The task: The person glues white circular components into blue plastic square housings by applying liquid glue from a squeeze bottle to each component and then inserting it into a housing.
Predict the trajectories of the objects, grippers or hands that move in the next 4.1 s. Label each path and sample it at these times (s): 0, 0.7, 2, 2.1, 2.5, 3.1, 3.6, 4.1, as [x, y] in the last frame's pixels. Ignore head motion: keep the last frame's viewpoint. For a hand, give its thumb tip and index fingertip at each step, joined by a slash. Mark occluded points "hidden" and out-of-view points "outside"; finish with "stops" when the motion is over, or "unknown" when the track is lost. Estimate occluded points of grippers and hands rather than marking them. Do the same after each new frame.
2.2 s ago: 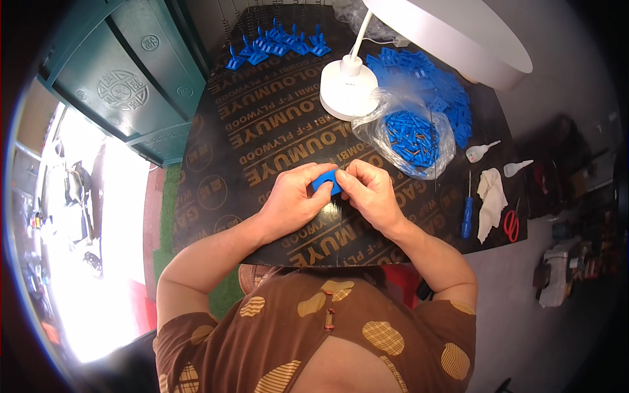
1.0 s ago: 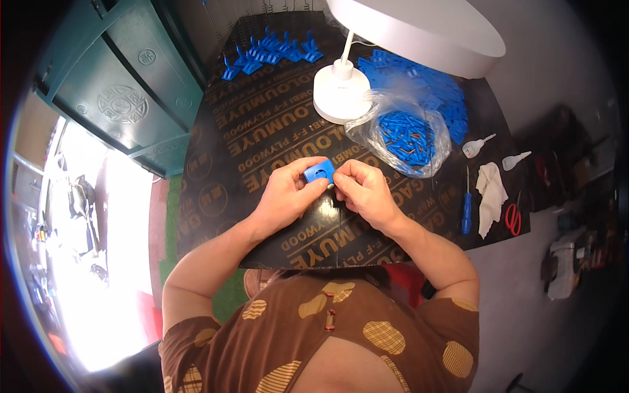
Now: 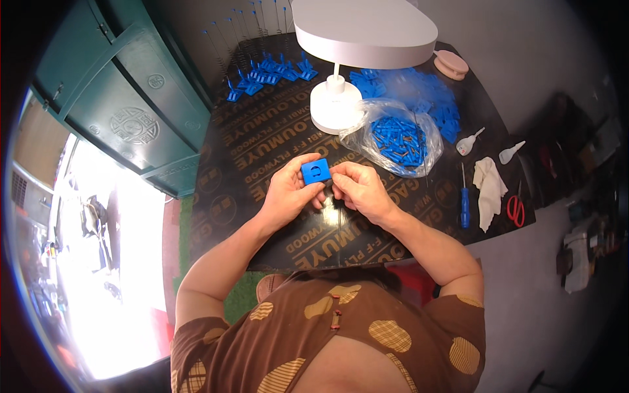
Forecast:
blue plastic square housing: [316, 172] [308, 154] [301, 152] [302, 152] [302, 154] [304, 155] stops
left hand: [321, 185]/[320, 157] [280, 145]/[312, 144] [263, 140]/[305, 137] [263, 139]/[305, 136] [264, 140]/[307, 137] stops

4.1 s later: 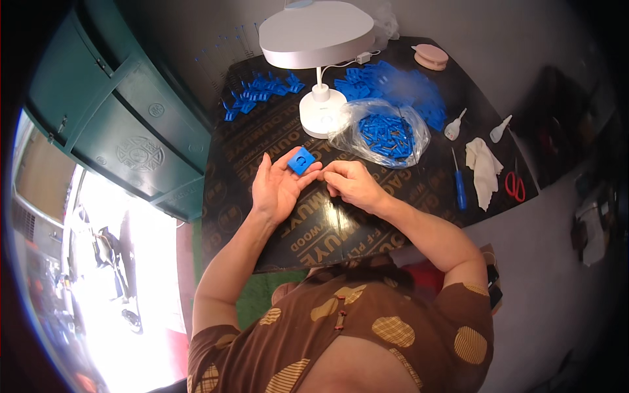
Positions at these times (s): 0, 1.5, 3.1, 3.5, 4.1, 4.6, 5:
blue plastic square housing: [302, 161] [268, 150] [285, 154] [297, 156] [305, 153] [305, 155] [308, 158]
left hand: [264, 153]/[301, 149] [234, 147]/[265, 138] [262, 124]/[292, 143] [283, 119]/[306, 150] [282, 109]/[315, 148] [278, 111]/[318, 149] [277, 116]/[321, 151]

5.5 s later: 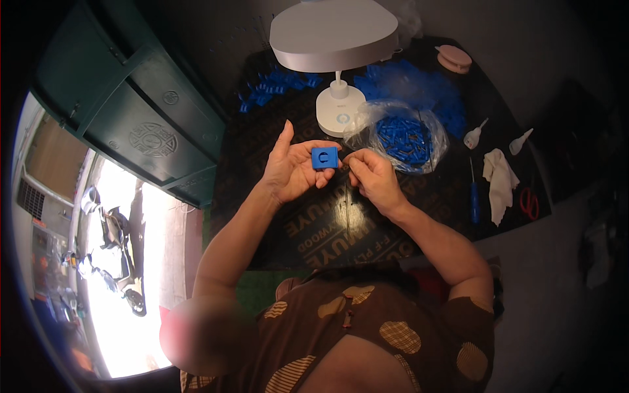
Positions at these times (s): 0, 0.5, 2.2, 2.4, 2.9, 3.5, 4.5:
blue plastic square housing: [324, 157] [325, 162] [327, 174] [330, 174] [334, 172] [330, 175] [315, 187]
left hand: [282, 120]/[338, 148] [286, 130]/[336, 149] [301, 147]/[339, 161] [304, 150]/[340, 162] [307, 150]/[335, 164] [318, 165]/[331, 169] [312, 194]/[310, 180]
right hand: [351, 161]/[346, 166] [350, 161]/[345, 166] [339, 175]/[340, 179] [342, 174]/[344, 179] [345, 171]/[346, 180] [343, 177]/[346, 175] [343, 180]/[338, 164]

